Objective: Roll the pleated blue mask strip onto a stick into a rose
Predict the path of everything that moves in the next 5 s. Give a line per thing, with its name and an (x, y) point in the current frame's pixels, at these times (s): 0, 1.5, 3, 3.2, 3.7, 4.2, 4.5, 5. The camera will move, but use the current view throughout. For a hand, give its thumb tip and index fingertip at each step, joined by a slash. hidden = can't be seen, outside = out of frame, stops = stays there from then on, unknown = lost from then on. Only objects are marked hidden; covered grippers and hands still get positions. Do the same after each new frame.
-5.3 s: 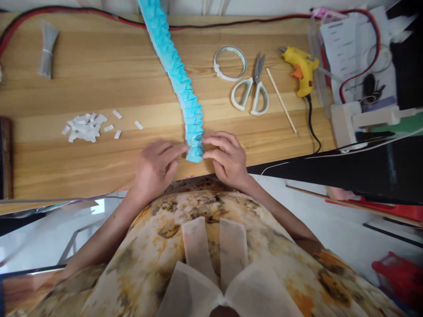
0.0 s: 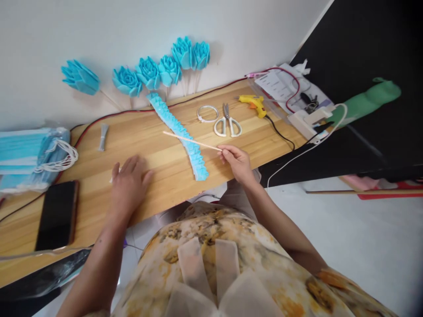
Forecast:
thin wooden stick: (193, 142) (172, 182) (166, 176) stops
white-handled scissors: (227, 122) (227, 122) (238, 127) (238, 127) (239, 127) stops
left hand: (150, 170)/(147, 159) (173, 182)/(176, 180) (164, 179)/(169, 174) (161, 179)/(166, 171) (170, 168)/(172, 161) (180, 132)/(183, 125) (162, 106)/(163, 102) (148, 107)/(148, 107)
right hand: (222, 150)/(216, 147) (403, 296)/(387, 307) (235, 130)/(244, 123) (235, 123)/(239, 120) (232, 132)/(240, 123) (226, 122)/(223, 123) (206, 121)/(204, 121) (206, 118)/(204, 123)

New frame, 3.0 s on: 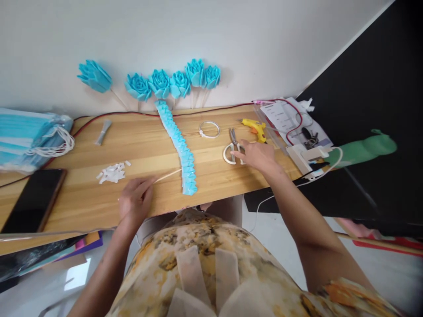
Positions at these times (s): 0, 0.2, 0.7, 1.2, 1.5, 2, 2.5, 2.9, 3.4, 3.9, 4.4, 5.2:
pleated blue mask strip: (180, 144) (180, 144) (180, 144) (180, 144) (180, 144) (180, 144) (180, 144) (178, 143) (179, 143) (183, 146) (184, 152) (182, 151)
left hand: (150, 185)/(157, 180) (148, 184)/(155, 177) (158, 176)/(163, 168) (174, 143)/(180, 137) (163, 115)/(165, 112) (153, 112)/(152, 112) (154, 106)/(155, 112) (155, 104)/(154, 108) (158, 107)/(155, 109) (164, 103)/(160, 110) (169, 117)/(169, 121) (175, 117)/(174, 122)
right hand: (232, 150)/(242, 145) (233, 143)/(238, 141) (229, 151)/(238, 144) (224, 141)/(222, 141) (206, 136)/(204, 135) (206, 133)/(204, 136) (208, 132)/(205, 133) (208, 131)/(205, 133) (208, 131)/(205, 133) (205, 124)/(201, 126) (189, 115)/(184, 122) (183, 108)/(183, 111)

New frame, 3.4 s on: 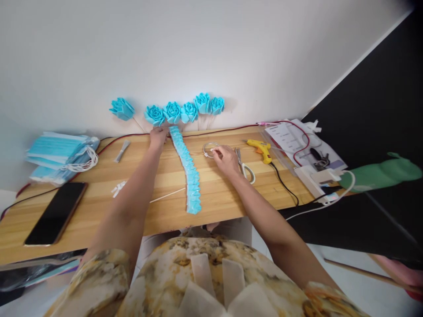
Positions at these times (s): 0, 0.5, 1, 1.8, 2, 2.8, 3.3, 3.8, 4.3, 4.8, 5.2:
pleated blue mask strip: (186, 162) (189, 166) (189, 172) stops
left hand: (169, 130)/(167, 132) (175, 129)/(170, 134) (177, 140)/(178, 144) (183, 141)/(182, 145) (184, 138)/(185, 146) (183, 141)/(185, 145) (186, 142)/(188, 145) stops
right hand: (213, 151)/(210, 152) (210, 145)/(207, 147) (195, 139)/(190, 144) (190, 134)/(190, 136) (191, 134)/(191, 136) (193, 141)/(191, 143) (190, 142)/(188, 144) (198, 142)/(189, 138) (194, 143)/(190, 131) stops

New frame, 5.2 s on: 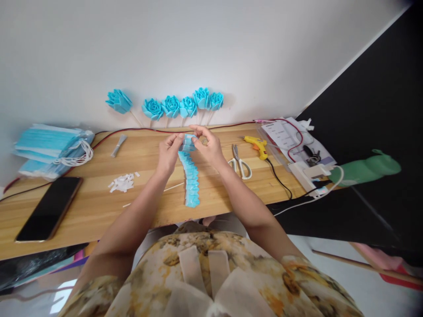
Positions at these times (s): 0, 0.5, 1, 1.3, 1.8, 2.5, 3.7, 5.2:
small white tape piece: hidden hidden hidden hidden hidden (199, 130) (187, 135) (184, 137)
right hand: (192, 138)/(188, 127) (219, 124)/(216, 118) (209, 146)/(207, 147) (206, 149)/(204, 150) (208, 148)/(205, 149) (199, 129)/(201, 132) (190, 136)/(193, 139) (196, 130)/(190, 139)

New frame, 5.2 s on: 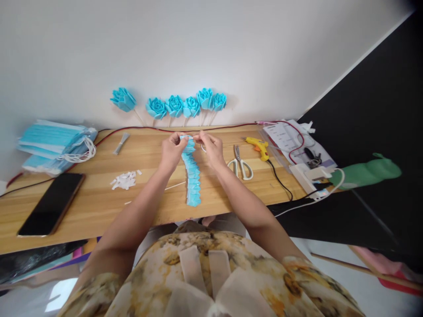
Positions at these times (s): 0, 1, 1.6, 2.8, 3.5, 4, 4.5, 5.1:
pleated blue mask strip: (192, 167) (192, 166) (192, 167) (191, 165) (188, 158) stops
small white tape piece: hidden hidden hidden hidden hidden hidden (204, 155) (198, 188)
left hand: (189, 136)/(186, 139) (188, 131)/(186, 137) (193, 139)/(190, 142) (181, 129)/(178, 136) (175, 123)/(170, 117) (179, 193)/(182, 191) (183, 199)/(186, 200) (200, 190)/(195, 193)
right hand: (199, 130)/(193, 139) (196, 136)/(196, 128) (191, 139)/(189, 133) (213, 128)/(209, 125) (209, 151)/(206, 152) (209, 151)/(207, 152) (205, 153)/(206, 156) (198, 188)/(201, 188)

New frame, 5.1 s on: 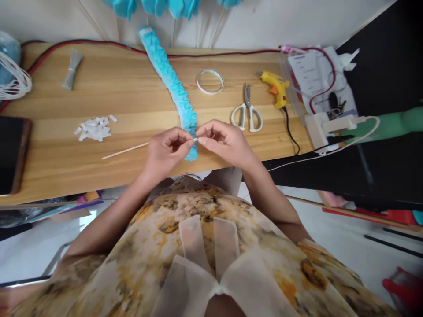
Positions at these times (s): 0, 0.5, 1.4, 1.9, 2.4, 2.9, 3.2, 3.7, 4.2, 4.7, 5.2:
small white tape piece: (196, 139) (195, 143) (202, 160) (198, 156) (193, 158) (190, 160) (189, 159) hidden hidden hidden hidden
left hand: (199, 141)/(191, 146) (195, 144)/(191, 149) (181, 161)/(184, 162) (181, 162)/(181, 165) (180, 161)/(183, 163) (181, 162)/(182, 164) (183, 162)/(186, 163) (185, 161)/(186, 163) (185, 162)/(188, 162) (183, 161)/(189, 163) (179, 152)/(181, 154)
right hand: (196, 139)/(199, 140) (201, 142)/(195, 146) (206, 159)/(208, 165) (206, 162)/(199, 160) (201, 163)/(194, 162) (198, 163)/(189, 164) (198, 162)/(189, 163) (197, 162)/(188, 161) (203, 170)/(195, 166) (200, 162)/(191, 162) (200, 162)/(188, 161)

